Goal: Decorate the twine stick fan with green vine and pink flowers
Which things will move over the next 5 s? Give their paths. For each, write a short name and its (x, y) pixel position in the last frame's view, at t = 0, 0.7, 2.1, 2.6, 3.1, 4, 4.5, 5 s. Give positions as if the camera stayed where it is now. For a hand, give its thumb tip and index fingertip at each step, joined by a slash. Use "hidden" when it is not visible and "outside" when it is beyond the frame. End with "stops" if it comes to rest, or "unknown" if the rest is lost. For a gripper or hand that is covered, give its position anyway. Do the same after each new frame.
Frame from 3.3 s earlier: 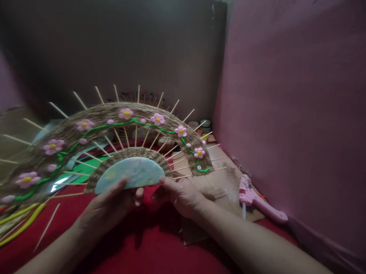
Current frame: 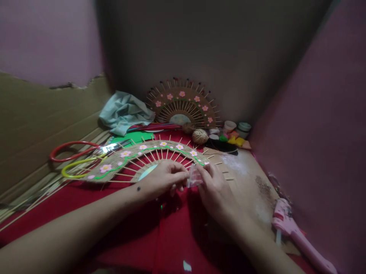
small clear bag of pink clay: (194, 177) (196, 188) (195, 189) (196, 182) (199, 185) (199, 189) stops
left hand: (192, 176)/(189, 185) (194, 187)/(191, 195) (187, 186)/(185, 194) (187, 177)/(183, 174) (191, 179)/(187, 188) (193, 186)/(200, 188) (195, 189)/(203, 184) (195, 188)/(193, 194)
right hand: (201, 176)/(194, 168) (194, 189)/(196, 204) (212, 191)/(208, 196) (202, 185)/(202, 175) (202, 185)/(204, 179) (204, 182)/(203, 180) (201, 183)/(199, 180) (197, 186)/(196, 183)

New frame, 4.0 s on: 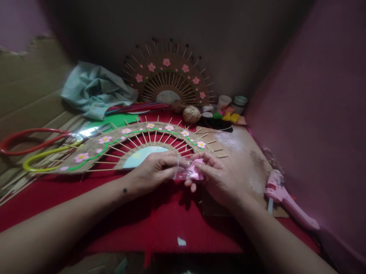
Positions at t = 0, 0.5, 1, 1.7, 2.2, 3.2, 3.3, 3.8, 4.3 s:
small clear bag of pink clay: (189, 170) (188, 170) (188, 172) (188, 172) (189, 172) (196, 161) (195, 161) (195, 163) (200, 166)
left hand: (183, 168)/(191, 169) (185, 171)/(194, 165) (185, 169)/(183, 176) (186, 172)/(188, 176) (187, 172)/(189, 174) (175, 149)/(179, 155) (175, 153)/(175, 159) (175, 149)/(177, 147) (178, 156)/(179, 155)
right hand: (194, 163)/(194, 160) (191, 163)/(190, 161) (187, 167)/(186, 164) (188, 166)/(187, 165) (186, 167)/(188, 164) (197, 160)/(201, 158) (197, 159)/(201, 158) (195, 162)/(195, 156) (202, 171)/(196, 151)

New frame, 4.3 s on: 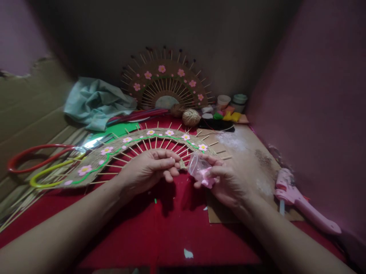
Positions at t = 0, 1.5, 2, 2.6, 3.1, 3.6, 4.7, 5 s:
small clear bag of pink clay: (202, 170) (202, 187) (200, 190) (232, 137) (241, 134) (250, 131) stops
left hand: (178, 163)/(180, 161) (188, 181)/(184, 189) (190, 182)/(185, 189) (195, 191)/(193, 197) (191, 180)/(188, 189) (187, 189)/(191, 188) unknown
right hand: (205, 176)/(197, 155) (193, 170)/(192, 173) (189, 176)/(192, 181) (237, 122)/(236, 127) (229, 126)/(229, 114) (240, 136)/(238, 130) (234, 147)/(231, 135) (230, 155)/(219, 145)

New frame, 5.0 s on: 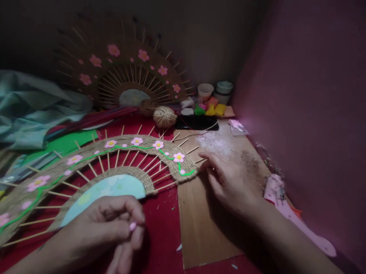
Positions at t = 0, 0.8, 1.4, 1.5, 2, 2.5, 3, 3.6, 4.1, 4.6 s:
right hand: (210, 171)/(197, 158) (212, 167)/(199, 155) (212, 170)/(201, 160) (212, 170)/(202, 160) (210, 169)/(200, 159) (211, 170)/(200, 160) (211, 173)/(199, 164) (207, 181)/(192, 164) (206, 179)/(192, 161) (208, 175)/(194, 155)

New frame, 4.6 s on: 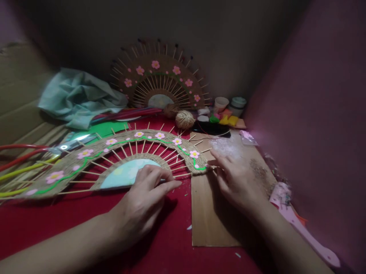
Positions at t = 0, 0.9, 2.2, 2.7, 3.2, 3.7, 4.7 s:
twine stick fan with green vine and pink flowers: (136, 155) (136, 155) (136, 155) (137, 158) (137, 158) (136, 160) (136, 177)
tiny pink clay piece: (206, 165) (206, 165) (206, 165) (206, 165) (206, 165) (216, 180) (226, 189)
red-handled scissors: (41, 151) (41, 151) (41, 151) (1, 159) (52, 150) (44, 138) (53, 136)
left hand: (165, 190)/(184, 185) (175, 213)/(189, 215) (169, 211)/(175, 207) (51, 149)/(65, 142) (43, 168)/(47, 153) (16, 162)/(30, 143) (39, 154)/(46, 140)
right hand: (220, 169)/(210, 151) (235, 162)/(228, 149) unknown

